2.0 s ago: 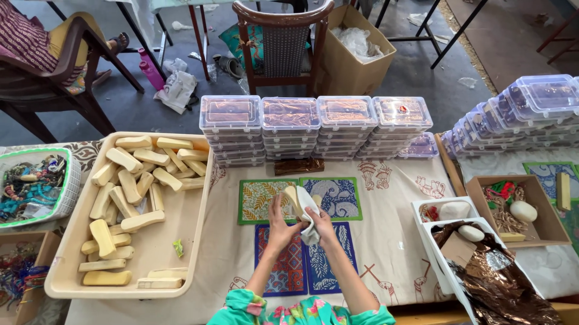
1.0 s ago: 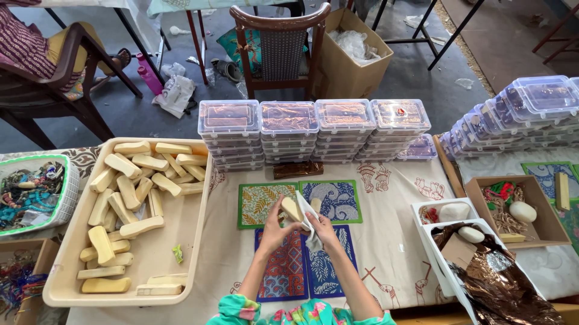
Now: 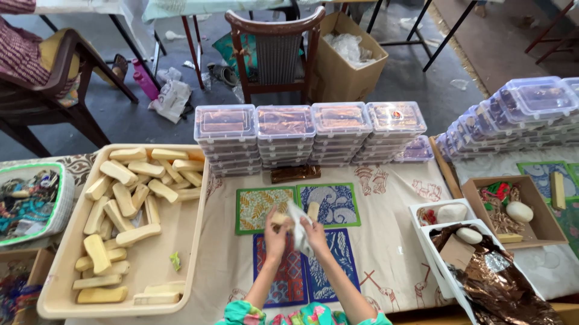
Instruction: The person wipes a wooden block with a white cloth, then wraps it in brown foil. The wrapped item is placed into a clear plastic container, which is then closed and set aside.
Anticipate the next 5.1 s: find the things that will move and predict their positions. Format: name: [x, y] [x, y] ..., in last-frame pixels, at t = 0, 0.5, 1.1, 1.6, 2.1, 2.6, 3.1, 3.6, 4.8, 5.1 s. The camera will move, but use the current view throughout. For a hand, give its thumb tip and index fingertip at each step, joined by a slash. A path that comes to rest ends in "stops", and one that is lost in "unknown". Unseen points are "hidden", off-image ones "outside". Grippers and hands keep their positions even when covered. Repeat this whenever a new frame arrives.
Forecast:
white cloth: [300, 227] [309, 207] [308, 213] [320, 206] [316, 202] [305, 220] [326, 199] [305, 228] [324, 212] [310, 220]
pale wooden block: [281, 219] [288, 232] [294, 228] stops
pale wooden block: [313, 210] [312, 208] [299, 215] [308, 219] [309, 220] [296, 209] [324, 230] [289, 217] [313, 225] [308, 227]
left hand: [290, 220]/[276, 205] [294, 224]/[288, 207] [296, 221]/[286, 202] [299, 223]/[292, 221] [309, 226]/[302, 220] [307, 230]/[273, 197] [322, 246]/[317, 224] [303, 233]/[275, 202] [299, 232]/[301, 223] [314, 241]/[286, 211]
right hand: [304, 217]/[298, 219] [305, 218]/[313, 201] [311, 218]/[307, 216] [328, 202]/[319, 203] [325, 203]/[318, 198] [308, 214]/[304, 208] [333, 203]/[328, 206] [307, 220]/[301, 219] [327, 209]/[323, 209] [312, 216]/[310, 217]

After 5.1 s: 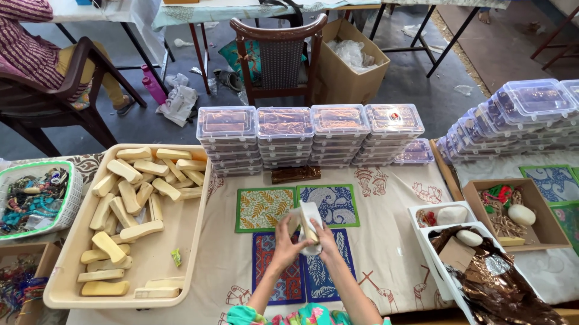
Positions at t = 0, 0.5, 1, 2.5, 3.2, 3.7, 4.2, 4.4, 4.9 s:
white cloth: [311, 223] [316, 225] [322, 222] [318, 235] [340, 221] [312, 228] [269, 237] [219, 216] [217, 225]
pale wooden block: [308, 229] [300, 226] [328, 239] [302, 227] [320, 234] [315, 229] stops
left hand: [315, 244]/[287, 213] [295, 233]/[283, 211] [327, 258]/[317, 227] [321, 243]/[292, 215] [312, 240]/[302, 235] [314, 235]/[300, 218] [265, 237]/[258, 229] [226, 230]/[218, 218] [219, 238]/[223, 231]
right hand: [314, 219]/[312, 221] [317, 222]/[313, 222] [326, 220]/[319, 222] [313, 228]/[308, 223] [339, 222]/[337, 218] [319, 223]/[309, 223] [306, 237]/[292, 231] [312, 234]/[299, 232] [300, 240]/[296, 236]

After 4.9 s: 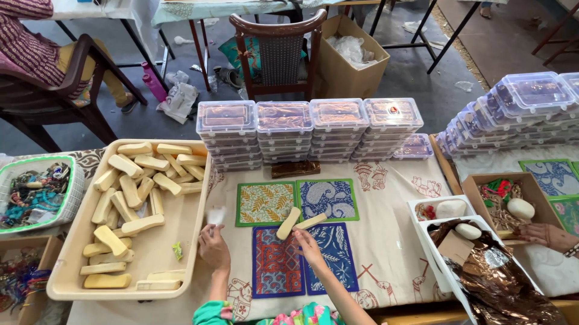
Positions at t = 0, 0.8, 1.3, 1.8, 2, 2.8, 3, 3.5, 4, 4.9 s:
white cloth: [215, 218] [209, 236] stops
pale wooden block: [289, 223] [290, 223] [292, 223] [273, 217] [288, 217] [287, 199] [287, 201] [284, 206] [295, 223] [290, 214]
pale wooden block: [310, 221] [304, 227] [307, 231] [319, 217] [297, 218] [310, 201] [310, 202] [306, 223] [302, 230] [293, 222]
left hand: [218, 232]/[221, 225] [284, 235]/[282, 219] [295, 239]/[292, 220] [270, 221]/[267, 213] [293, 226]/[286, 214] [281, 207]/[284, 196] [281, 209]/[284, 197] [283, 215]/[281, 202] [296, 231]/[297, 219] [286, 222]/[289, 209]
right hand: [298, 232]/[293, 229] [313, 232]/[309, 210] [312, 238]/[308, 223] [326, 212]/[317, 216] [300, 219]/[302, 213] [316, 205]/[312, 202] [315, 206]/[313, 201] [318, 219]/[314, 215] [306, 224]/[311, 209] [300, 223]/[304, 201]

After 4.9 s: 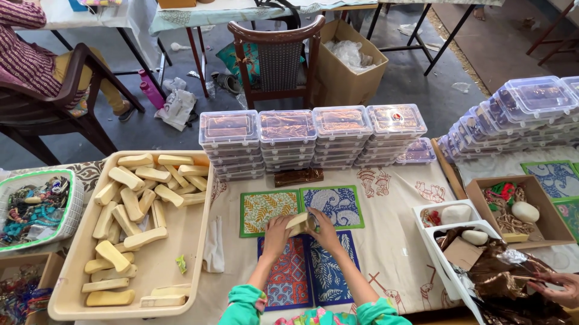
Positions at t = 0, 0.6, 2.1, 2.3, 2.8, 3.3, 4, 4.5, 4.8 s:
pale wooden block: [296, 221] [298, 221] [303, 228] [304, 225] [305, 219] [305, 221] [306, 223] [305, 232] [306, 219]
pale wooden block: [299, 229] [301, 227] [304, 235] [304, 232] [306, 226] [306, 227] [307, 229] [309, 237] [307, 223]
left hand: [292, 229]/[294, 216] [291, 231]/[289, 217] [294, 238]/[295, 222] [292, 241]/[295, 222] [297, 234]/[297, 215] [297, 237]/[296, 218] [293, 237]/[296, 220] [301, 247]/[298, 231] [297, 231]/[299, 217]
right hand: [306, 230]/[309, 208] [306, 221]/[309, 208] [313, 233]/[311, 221] [312, 232]/[311, 219] [315, 232]/[311, 214] [315, 233]/[311, 215] [315, 234]/[312, 218] [316, 237]/[311, 223] [316, 225]/[310, 212]

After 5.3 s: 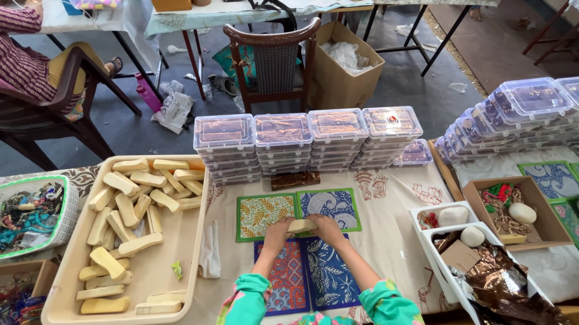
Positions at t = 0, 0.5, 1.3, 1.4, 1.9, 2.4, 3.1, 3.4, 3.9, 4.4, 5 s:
brown foil sheet: hidden [492, 274] [498, 279] [500, 281] [497, 269] [539, 279] [309, 207] [305, 225] [305, 235] [307, 214] [301, 217]
left hand: [293, 235]/[293, 220] [235, 251]/[227, 240] [296, 238]/[293, 215] [299, 236]/[299, 212] [299, 237]/[293, 216] [297, 238]/[292, 217] [298, 215]/[298, 215] [293, 214]/[294, 209] [301, 231]/[306, 226] [302, 229]/[282, 209] [302, 245]/[317, 229]
right hand: [311, 233]/[307, 219] [311, 233]/[307, 218] [447, 261]/[463, 262] [450, 262]/[464, 261] [493, 272]/[494, 260] [565, 298]/[575, 287] [351, 206]/[357, 192] [334, 214]/[335, 202] [325, 216]/[317, 216] [328, 216]/[330, 195] [315, 221]/[320, 196]

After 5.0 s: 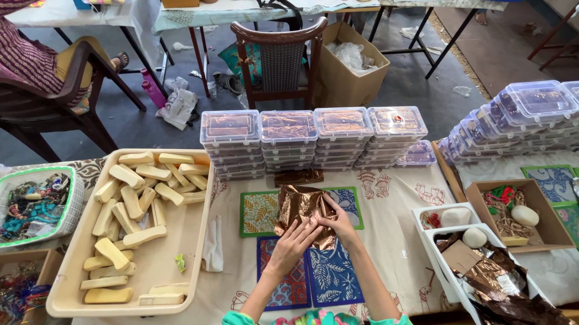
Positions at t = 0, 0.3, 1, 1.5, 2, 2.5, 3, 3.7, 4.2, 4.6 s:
pale wooden block: [307, 222] [307, 222] [304, 223] [330, 207] [308, 222] [308, 221] [314, 222] [308, 231] [310, 229] [305, 223]
pale wooden block: [308, 226] [308, 226] [304, 228] [324, 210] [304, 227] [305, 225] [310, 228] [308, 236] [308, 237] [305, 230]
brown foil sheet: [305, 213] [267, 205] [264, 212] [291, 214] [305, 219] [300, 220] [300, 224] stops
left hand: [305, 241]/[321, 225] [291, 231]/[288, 229] [288, 236]/[287, 228] [312, 240]/[314, 234] [321, 245]/[314, 232] [311, 242]/[306, 221] [303, 245]/[303, 211] [304, 242]/[303, 222] [307, 244]/[306, 227] [297, 235]/[298, 218]
right hand: [318, 218]/[324, 193] [315, 219]/[319, 199] [311, 232]/[306, 215] [331, 218]/[334, 206] [310, 233]/[311, 216] [310, 231]/[312, 214] [315, 234]/[318, 219] [313, 240]/[310, 219] [312, 237]/[309, 220] [311, 240]/[318, 210]

